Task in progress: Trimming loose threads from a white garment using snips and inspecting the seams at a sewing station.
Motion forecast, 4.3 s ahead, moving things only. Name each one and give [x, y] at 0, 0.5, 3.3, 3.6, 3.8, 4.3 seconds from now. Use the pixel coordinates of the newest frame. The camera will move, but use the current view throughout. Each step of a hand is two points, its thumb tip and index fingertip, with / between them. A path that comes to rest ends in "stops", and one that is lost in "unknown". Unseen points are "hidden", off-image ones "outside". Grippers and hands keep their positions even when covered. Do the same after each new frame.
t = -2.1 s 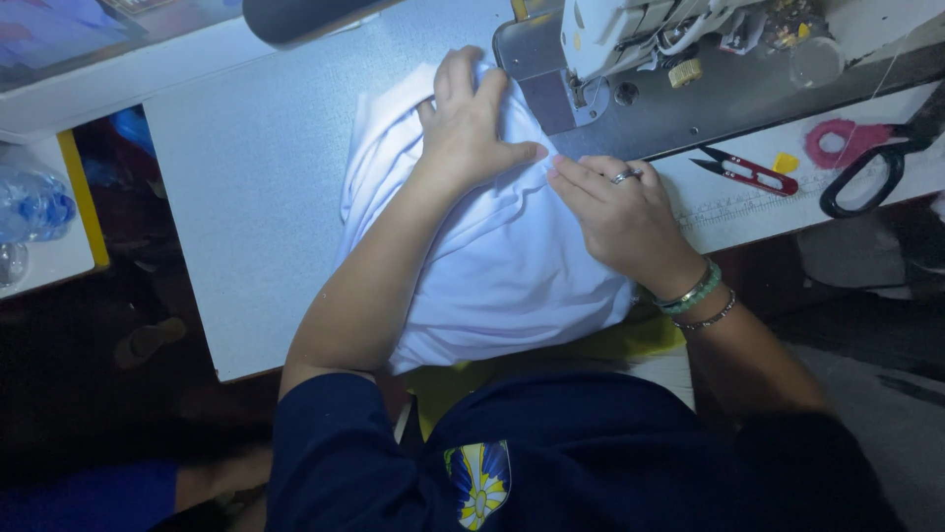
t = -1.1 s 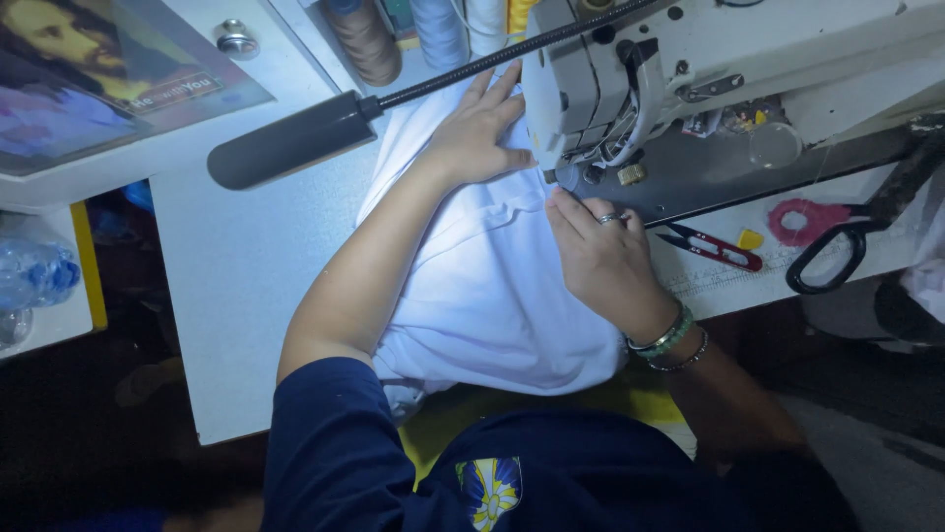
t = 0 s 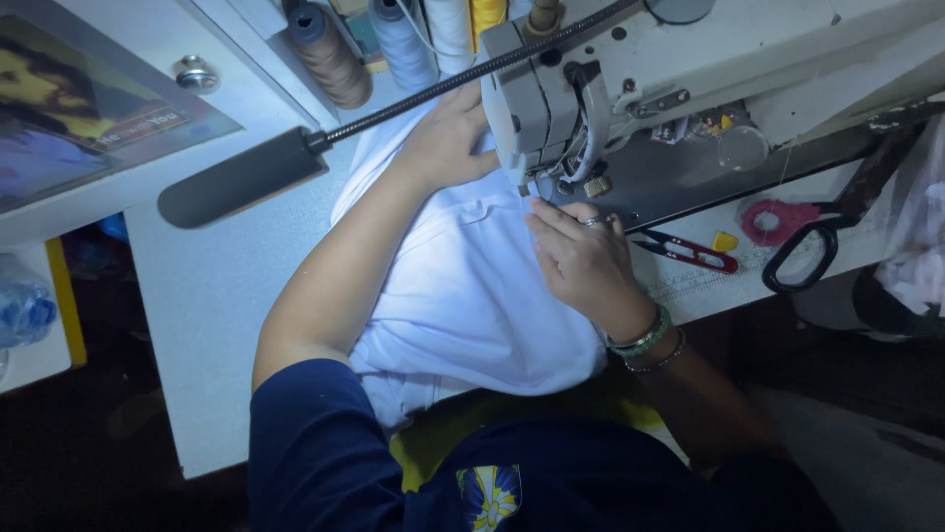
white garment: [465, 273] [461, 261] [363, 305] [386, 268] stops
yellow cloth: [502, 409] [502, 409] [502, 409] [527, 400] [520, 385] [535, 383]
left hand: [514, 149]/[521, 112] [482, 166]/[482, 137] outside [439, 495]/[422, 430] [423, 452]/[401, 418] [433, 472]/[436, 468]
right hand: [542, 246]/[530, 221] [537, 238]/[532, 225] outside [667, 382]/[654, 366] [632, 339]/[629, 332] [701, 379]/[701, 386]

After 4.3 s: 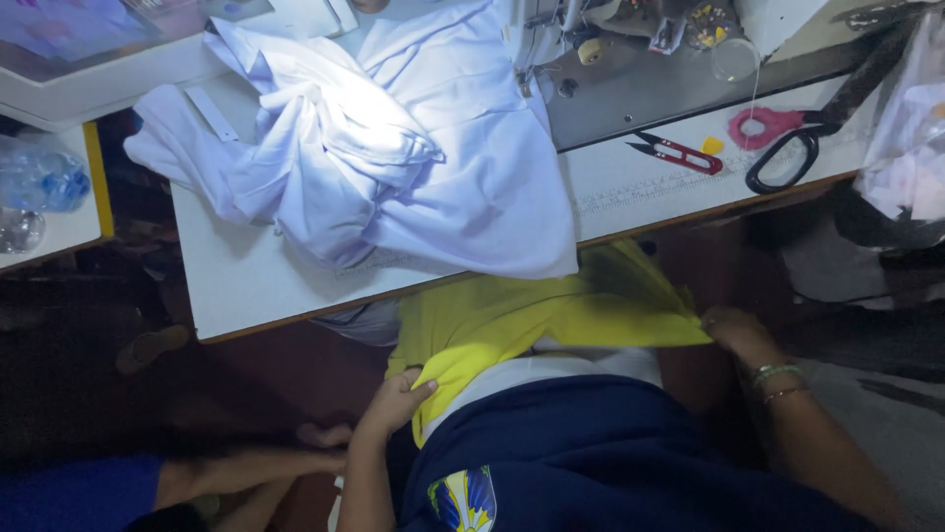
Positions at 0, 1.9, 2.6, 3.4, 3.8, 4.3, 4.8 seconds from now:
white garment: [399, 155] [402, 165] [395, 162] [404, 170] stops
dark gray gooseneck lamp: hidden [363, 6] [333, 45] stops
left hand: [436, 384]/[439, 385] [401, 38]/outside [520, 206]/[527, 183] [527, 249]/[550, 205] [524, 240]/[540, 219] [534, 249]/[510, 246] [555, 251]/[559, 248]
right hand: [703, 323]/[703, 330] [549, 268]/[570, 276] [561, 280]/[546, 243] [559, 291]/[544, 273] [520, 299]/[511, 295] [504, 298]/[503, 300] [588, 237]/[573, 214]

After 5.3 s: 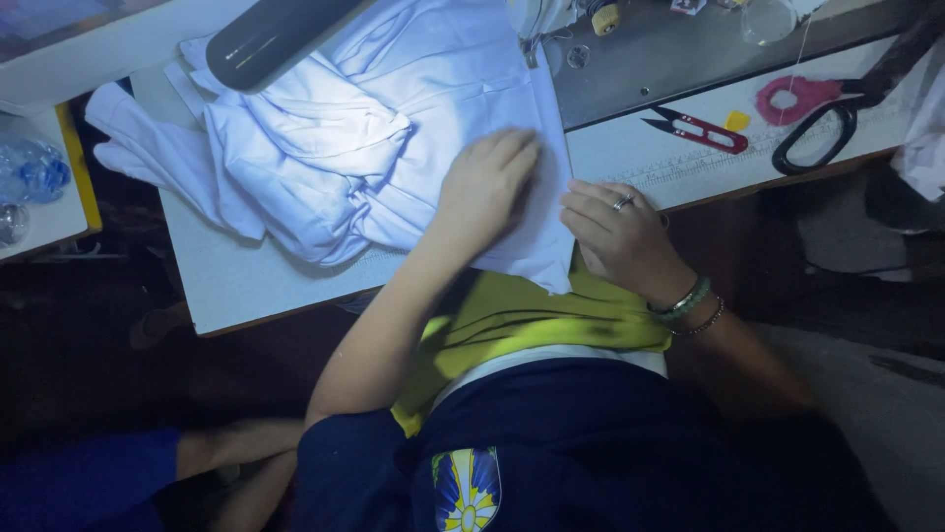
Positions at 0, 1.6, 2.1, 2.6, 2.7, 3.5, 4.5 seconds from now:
left hand: [533, 174]/[538, 150] [567, 176]/[548, 111] stops

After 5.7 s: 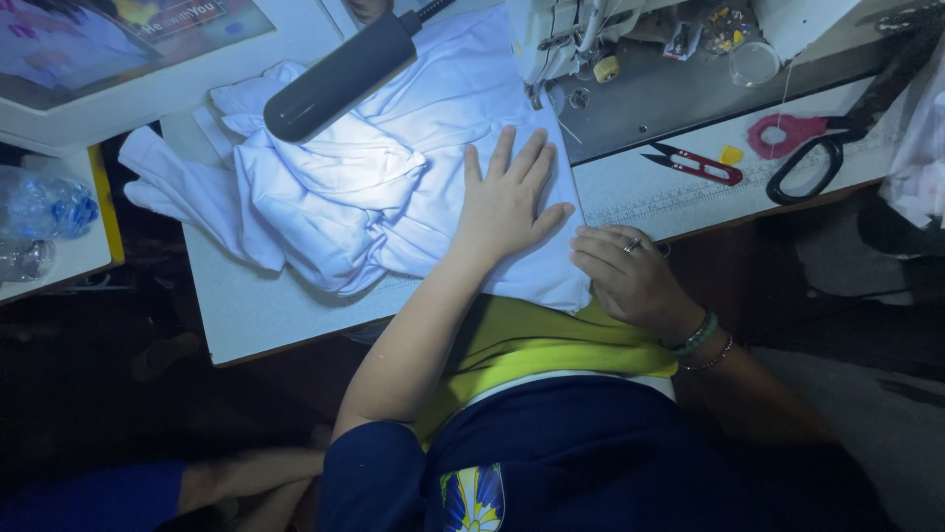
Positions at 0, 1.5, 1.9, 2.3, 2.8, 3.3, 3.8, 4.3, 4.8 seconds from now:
white garment: [402, 180] [389, 165] [384, 155] [381, 145] [410, 135] [368, 140] [372, 201] [406, 195] [402, 196]
left hand: [573, 204]/[552, 146] [556, 163]/[521, 105] [547, 136]/[511, 78] [546, 127]/[506, 62] [442, 205]/[392, 127] [162, 197]/[130, 183] [75, 95]/[32, 73] [524, 342]/[529, 305] [522, 330]/[526, 322]
right hand: [591, 270]/[573, 258] [590, 224]/[565, 218] [579, 190]/[560, 196] [574, 164]/[555, 169] [570, 189]/[554, 158] [576, 162]/[582, 145] [508, 296]/[509, 302] [538, 311]/[533, 301] [533, 325]/[522, 297]

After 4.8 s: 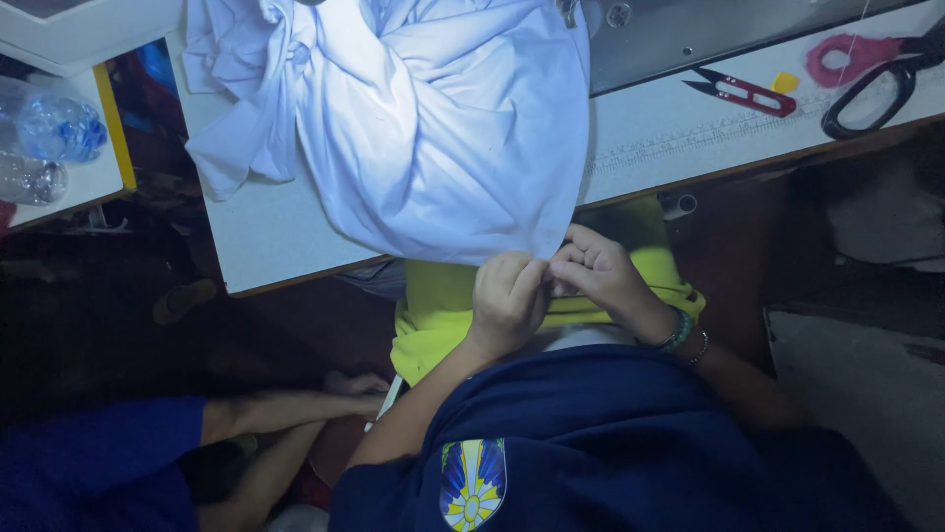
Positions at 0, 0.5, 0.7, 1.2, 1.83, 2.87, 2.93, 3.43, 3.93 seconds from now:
white garment: [421, 126] [411, 133] [410, 135] [406, 134] [404, 133] [405, 139] [405, 140] [387, 128] [412, 106]
left hand: [541, 271]/[546, 263] [495, 273]/[501, 265] [501, 277]/[512, 262] [503, 273]/[506, 274] [466, 278]/[479, 264] [467, 271]/[480, 251] [466, 271]/[479, 250] [480, 266]/[476, 256] [494, 256]/[489, 242]
right hand: [552, 267]/[542, 240] [546, 243]/[545, 223] [536, 254]/[537, 234] [480, 290]/[471, 275] [551, 130]/[537, 120] [507, 225]/[512, 227] [507, 223]/[510, 226] unknown

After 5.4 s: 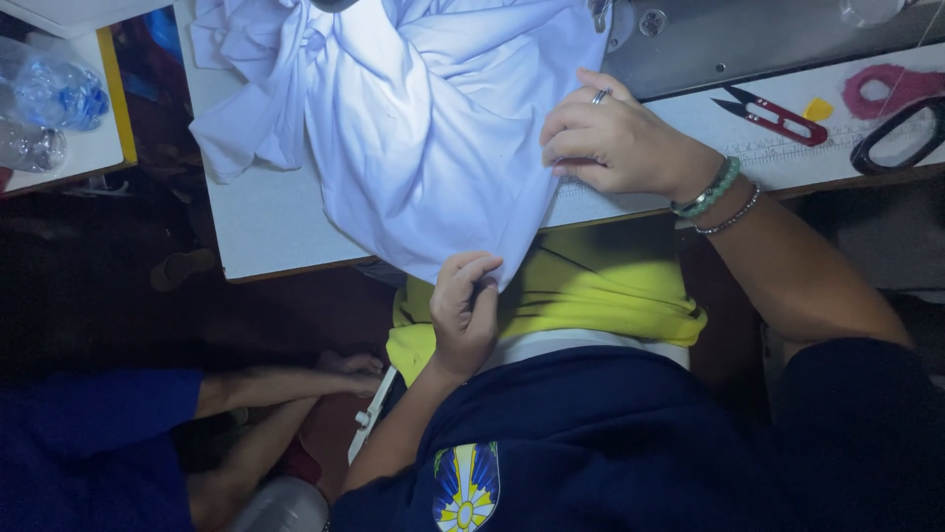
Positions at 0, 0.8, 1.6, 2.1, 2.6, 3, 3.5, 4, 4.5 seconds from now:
white garment: [421, 126] [421, 130] [448, 142] [439, 125] [441, 126] [449, 121] stops
left hand: [485, 278]/[496, 262] [511, 264]/[511, 258] [597, 288]/[594, 286] [578, 168]/[572, 98] [612, 146]/[626, 79] [595, 273]/[628, 216] [604, 198]/[623, 139] [601, 199]/[611, 143] [608, 142]/[614, 89]
right hand: [554, 169]/[553, 166] [566, 174]/[578, 177] [600, 258]/[590, 243] [633, 257]/[614, 248] [618, 267]/[599, 256] [608, 277]/[597, 259] [614, 280]/[604, 260] [618, 272]/[604, 251] [638, 221]/[621, 209]

